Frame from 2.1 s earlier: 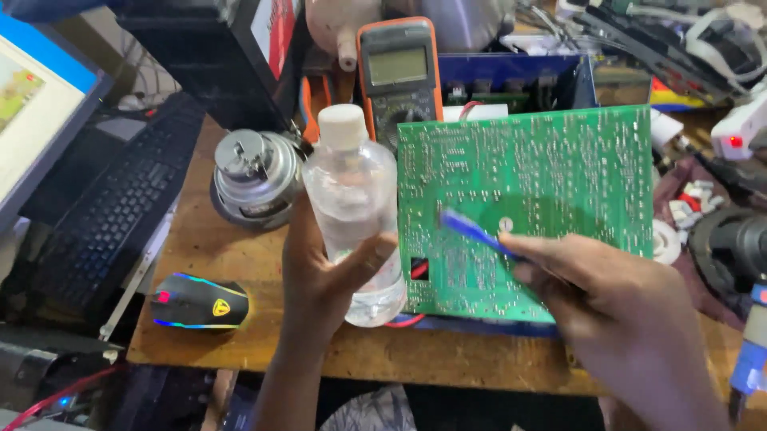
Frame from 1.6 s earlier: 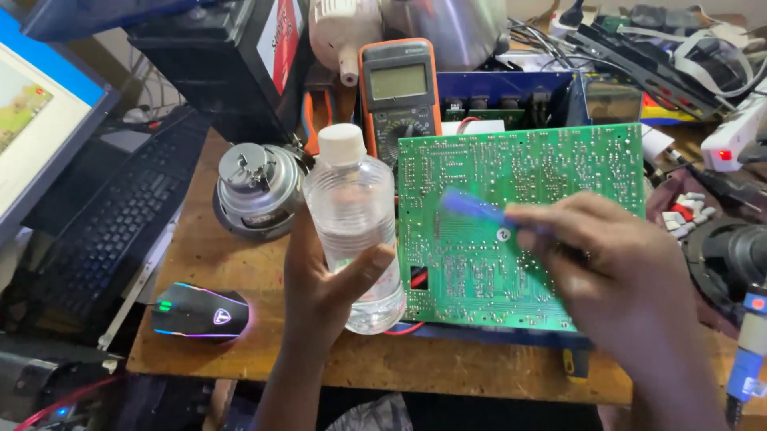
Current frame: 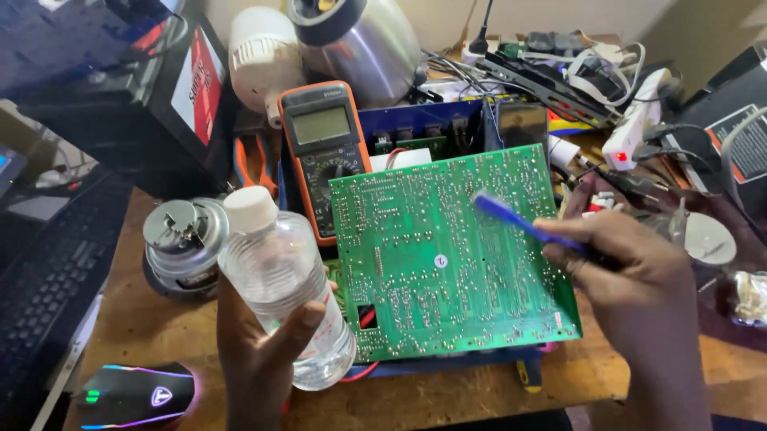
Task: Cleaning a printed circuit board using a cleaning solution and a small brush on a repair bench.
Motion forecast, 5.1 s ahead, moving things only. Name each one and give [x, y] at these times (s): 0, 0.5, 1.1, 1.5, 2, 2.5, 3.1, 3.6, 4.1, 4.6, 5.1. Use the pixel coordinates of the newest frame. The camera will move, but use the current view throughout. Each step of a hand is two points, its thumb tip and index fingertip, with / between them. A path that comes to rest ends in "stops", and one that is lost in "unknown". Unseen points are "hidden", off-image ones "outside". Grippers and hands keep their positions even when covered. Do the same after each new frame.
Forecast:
clear plastic bottle with white cap: [285, 293] [287, 289] [288, 288] [285, 288] [302, 285] [389, 224] [380, 219] [378, 217] stops
blue toothbrush: [536, 232] [527, 293] [461, 219] [449, 229] [543, 221] [523, 245] [540, 242] [536, 245] [536, 246] [535, 246] [586, 223]
left hand: [320, 305]/[268, 234] [319, 301]/[269, 230] [319, 300]/[277, 238] [319, 298]/[272, 234] [334, 296]/[297, 234] [374, 258]/[419, 163] [345, 233]/[439, 169] [345, 232]/[438, 167] [338, 233]/[431, 168] [340, 231]/[433, 165] [403, 267]/[363, 151]
right hand: [546, 256]/[541, 221] [546, 322]/[532, 281] [472, 234]/[457, 211] [469, 247]/[446, 219] [546, 235]/[555, 206] [543, 269]/[523, 241] [558, 268]/[540, 235] [552, 270]/[533, 240] [553, 269]/[531, 242] [553, 271]/[529, 244] [585, 245]/[590, 213]

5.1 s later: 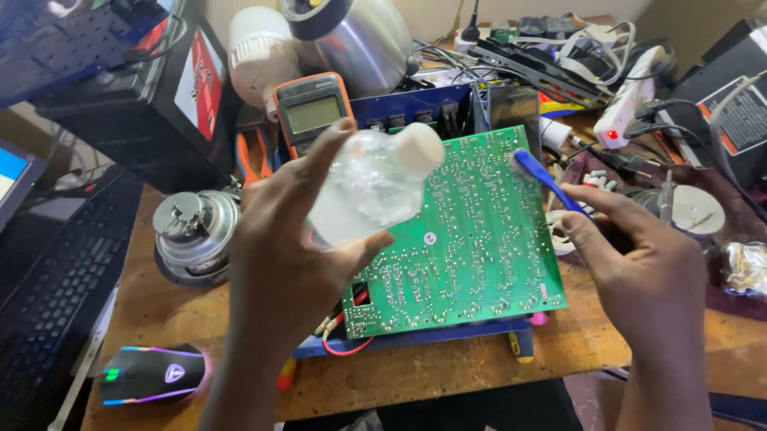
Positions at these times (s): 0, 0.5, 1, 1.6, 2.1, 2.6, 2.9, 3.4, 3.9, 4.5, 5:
clear plastic bottle with white cap: [360, 192] [350, 232] [360, 227] [332, 169] [301, 180] [328, 172] [345, 194] [269, 225] [248, 243] [250, 239] [272, 250]
blue toothbrush: [566, 199] [557, 175] [577, 198] [594, 201] [568, 207] [565, 192] [533, 206] [555, 187] [505, 201] [516, 174] [455, 183]
left hand: [389, 245]/[341, 133] [392, 278]/[331, 169] [341, 271]/[378, 174] [336, 169]/[404, 138] [297, 180]/[378, 149] [325, 195]/[400, 133] [322, 232]/[375, 143] [336, 264]/[250, 195] [316, 269]/[217, 198] [322, 263]/[208, 196] [351, 257]/[291, 211]
right hand: [565, 220]/[569, 190] [556, 192]/[553, 161] [590, 219]/[589, 185] [604, 222]/[604, 190] [579, 227]/[576, 204] [568, 207]/[571, 191] [539, 228]/[533, 206] [564, 201]/[566, 180] [523, 227]/[510, 205] [526, 193]/[516, 169] [486, 209]/[462, 177]

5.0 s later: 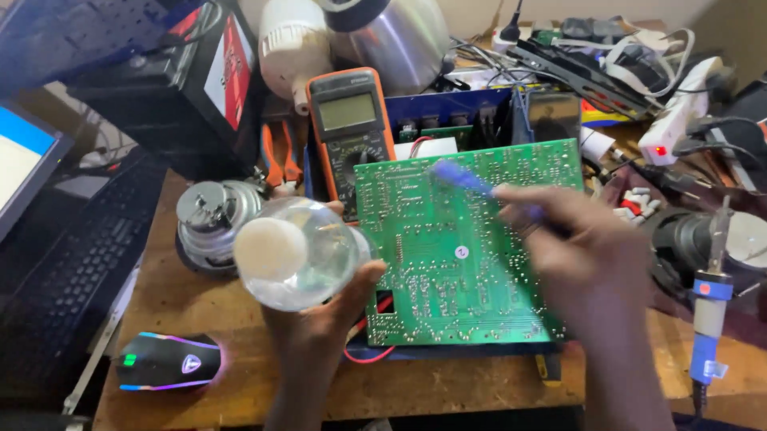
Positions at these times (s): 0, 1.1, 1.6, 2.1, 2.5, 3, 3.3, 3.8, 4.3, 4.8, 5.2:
clear plastic bottle with white cap: [300, 253] [278, 261] [280, 266] [280, 266] [284, 265] [292, 261] [291, 262] [297, 260] [292, 269] [290, 268] [297, 271]
blue toothbrush: [494, 194] [616, 217] [620, 262] [617, 282] [540, 328] [488, 308] [461, 328] [496, 276] [477, 275] [460, 272] [500, 266]
left hand: [381, 265]/[321, 212] [366, 261]/[322, 225] [370, 263]/[316, 223] [372, 262]/[318, 227] [372, 263]/[331, 233] [370, 261]/[332, 230] [374, 267]/[332, 232] [375, 268]/[329, 224] [373, 271]/[307, 222] [372, 265]/[322, 230] [377, 281]/[316, 222]
right hand: [526, 224]/[503, 189] [636, 242]/[642, 213] [645, 286]/[644, 263] [638, 309]/[641, 285] [583, 360]/[549, 335] [518, 344]/[494, 319] [499, 353]/[466, 329] [526, 300]/[504, 272] [523, 308]/[483, 274] [484, 298]/[466, 275] [532, 284]/[505, 263]

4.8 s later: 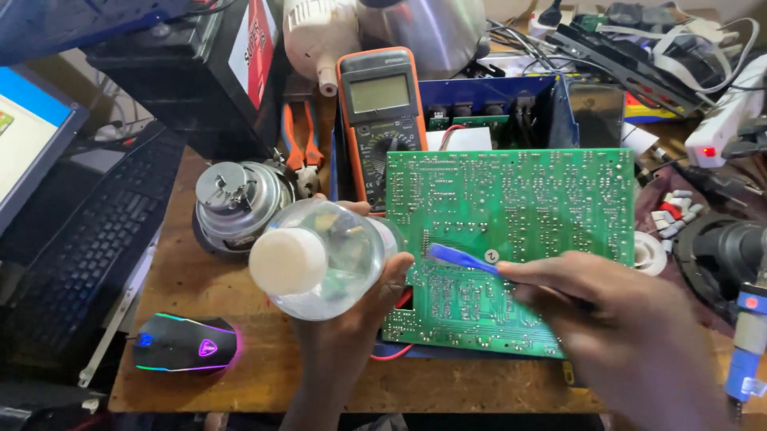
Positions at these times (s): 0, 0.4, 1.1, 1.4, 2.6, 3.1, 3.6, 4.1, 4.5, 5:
clear plastic bottle with white cap: [321, 259] [325, 260] [325, 259] [326, 259] [335, 254] [339, 252] [337, 257] [330, 261] stops
blue toothbrush: [494, 269] [539, 266] [507, 276] [554, 255] [518, 295] [512, 302] [520, 296] [520, 315] [551, 288] [542, 301]
left hand: [408, 259]/[356, 220] [409, 276]/[346, 210] [408, 270]/[349, 215] [410, 266]/[350, 216] [414, 267]/[362, 226] [415, 296]/[376, 245] [415, 278]/[369, 234] [414, 270]/[332, 208] [408, 265]/[336, 214] [411, 264]/[343, 213]
right hand: [518, 298]/[501, 273] [574, 287]/[546, 264] [550, 305]/[521, 272] [595, 286]/[568, 251] [550, 326]/[524, 296] [558, 340]/[514, 303] [557, 334]/[528, 295] [581, 359]/[527, 315] [614, 326]/[578, 329] [583, 359]/[554, 311]

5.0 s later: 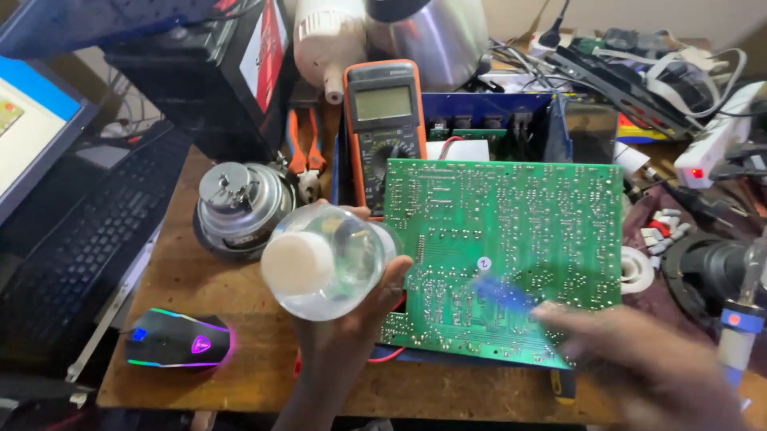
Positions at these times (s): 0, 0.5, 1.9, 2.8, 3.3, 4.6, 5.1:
blue toothbrush: [532, 309] [586, 255] [512, 310] [518, 304] [510, 307] [558, 294] [524, 314]
left hand: [407, 265]/[343, 214] [408, 264]/[346, 210] [408, 269]/[359, 223] stops
right hand: [570, 366]/[543, 318] [608, 293]/[599, 254] [543, 355]/[521, 310] [537, 348]/[522, 304] [526, 343]/[517, 307] [574, 330]/[571, 285] [549, 348]/[531, 312]

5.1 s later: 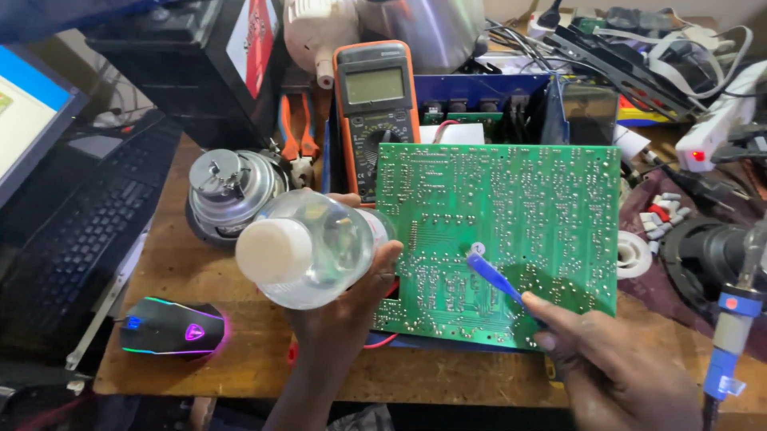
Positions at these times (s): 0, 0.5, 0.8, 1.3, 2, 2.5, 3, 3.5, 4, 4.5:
blue toothbrush: [519, 299] [541, 283] [517, 295] [535, 287] [536, 288] [552, 280] [531, 283] [521, 293] [553, 232] [560, 225]
left hand: [397, 247]/[350, 212] [396, 249]/[344, 206] [397, 246]/[350, 210] [397, 250]/[348, 209] [400, 256]/[332, 204] [400, 253]/[333, 203] [403, 254]/[358, 222] [401, 254]/[353, 215] [403, 257]/[358, 219] [399, 257]/[351, 215]
right hand: [544, 334]/[526, 297] [557, 322]/[553, 275] [535, 337]/[524, 291] [556, 321]/[548, 283] [557, 326]/[549, 283] [566, 318]/[567, 271] [567, 331]/[547, 276] [556, 336]/[525, 294] [572, 272]/[571, 224] [581, 261]/[575, 220]

